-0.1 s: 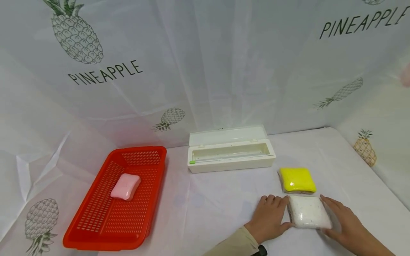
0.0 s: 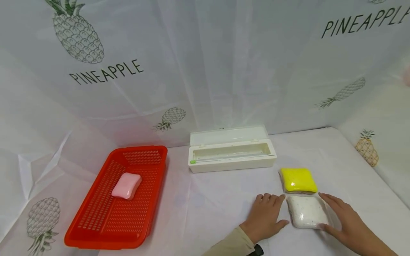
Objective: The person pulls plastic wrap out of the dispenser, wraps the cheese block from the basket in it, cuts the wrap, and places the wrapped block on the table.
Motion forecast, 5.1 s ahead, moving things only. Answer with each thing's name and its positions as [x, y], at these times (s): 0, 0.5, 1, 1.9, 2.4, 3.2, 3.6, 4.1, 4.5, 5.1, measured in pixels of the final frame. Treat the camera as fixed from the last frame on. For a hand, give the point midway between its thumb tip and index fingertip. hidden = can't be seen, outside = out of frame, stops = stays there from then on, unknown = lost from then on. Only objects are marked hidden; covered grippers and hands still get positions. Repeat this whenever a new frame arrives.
left hand: [290, 212] [239, 179] [210, 161] [210, 161] [207, 159] [205, 160] [203, 158] [201, 156] [200, 154] [198, 149]
right hand: [325, 214] [292, 185] [262, 162] [254, 157] [256, 155] [262, 156] [265, 153] [267, 151] [268, 148] [271, 144]

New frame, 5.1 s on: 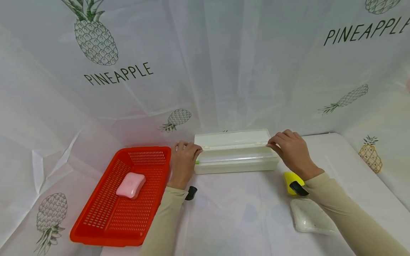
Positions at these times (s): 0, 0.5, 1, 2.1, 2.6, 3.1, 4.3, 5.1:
clear plastic wrap sheet: [234, 154] [235, 152] [236, 150] [236, 147] [237, 146] [237, 142] [237, 133] [241, 150]
left hand: [202, 150] [200, 146] [198, 143] [192, 138] [189, 135] [186, 129] [174, 115] [175, 140]
right hand: [273, 146] [276, 143] [280, 144] [286, 131] [290, 126] [297, 121] [308, 98] [330, 131]

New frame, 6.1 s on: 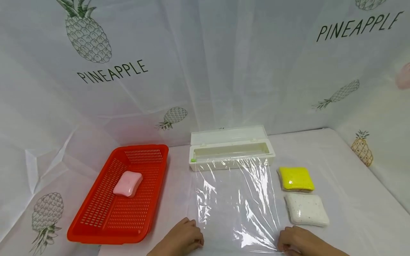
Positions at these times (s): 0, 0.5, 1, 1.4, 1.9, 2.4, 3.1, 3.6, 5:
pink cheese block: [128, 183] [128, 183] [128, 183] [132, 183] [133, 184] [134, 184] [142, 165] [176, 172] [244, 216]
left hand: [203, 251] outside [154, 193] [135, 184] [130, 187] [130, 184] [136, 169] [172, 172] [251, 217]

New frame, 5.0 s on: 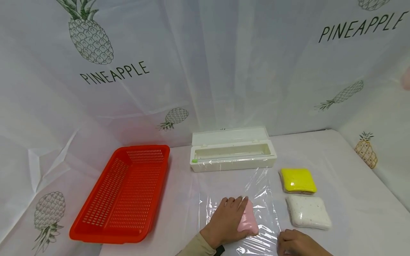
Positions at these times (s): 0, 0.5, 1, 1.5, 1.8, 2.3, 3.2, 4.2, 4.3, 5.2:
pink cheese block: [245, 217] [242, 217] [242, 217] [242, 217] [242, 217] [242, 216] [240, 193] [235, 178] stops
clear plastic wrap sheet: [238, 205] [237, 206] [237, 203] [237, 201] [237, 200] [237, 199] [237, 183] [234, 176] stops
left hand: [252, 219] [222, 254] [212, 245] [212, 227] [206, 226] [236, 234] [234, 197] [236, 188] [236, 188] [199, 161]
right hand: outside outside [286, 248] [277, 221] [278, 221] [255, 229] [246, 191] [239, 191] stops

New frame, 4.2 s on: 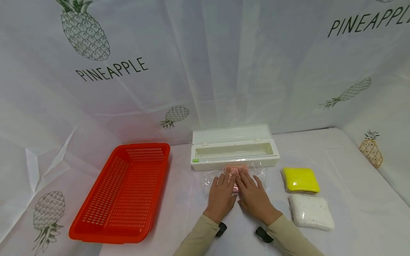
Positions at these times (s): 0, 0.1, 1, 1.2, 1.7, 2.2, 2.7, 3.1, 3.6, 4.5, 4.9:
green cutter slider: [195, 161] [195, 161] [195, 161] [195, 161] [195, 161] [195, 161] [194, 160] [194, 160] [201, 160] stops
left hand: [237, 187] [237, 187] [200, 159] [200, 159] [200, 160] [200, 160] [198, 161] [199, 161] [199, 161] stops
right hand: [240, 191] [240, 190] [239, 191] [239, 191] [231, 186] [200, 171] [196, 162] [195, 161] [202, 161] stops

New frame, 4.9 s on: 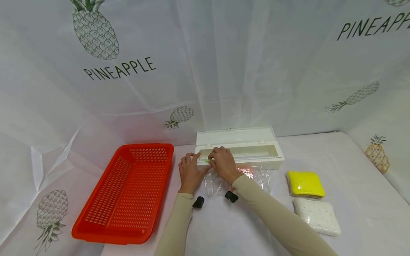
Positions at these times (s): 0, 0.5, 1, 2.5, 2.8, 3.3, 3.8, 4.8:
green cutter slider: [208, 161] [210, 160] [205, 160] [240, 159] [264, 157] [280, 156] [277, 158] hidden
left hand: [206, 161] [206, 160] [205, 160] [206, 161] [206, 160] [206, 161] [206, 161] [216, 177]
right hand: [210, 162] [212, 162] [206, 163] [246, 160] [269, 159] [285, 159] [278, 160] [268, 167]

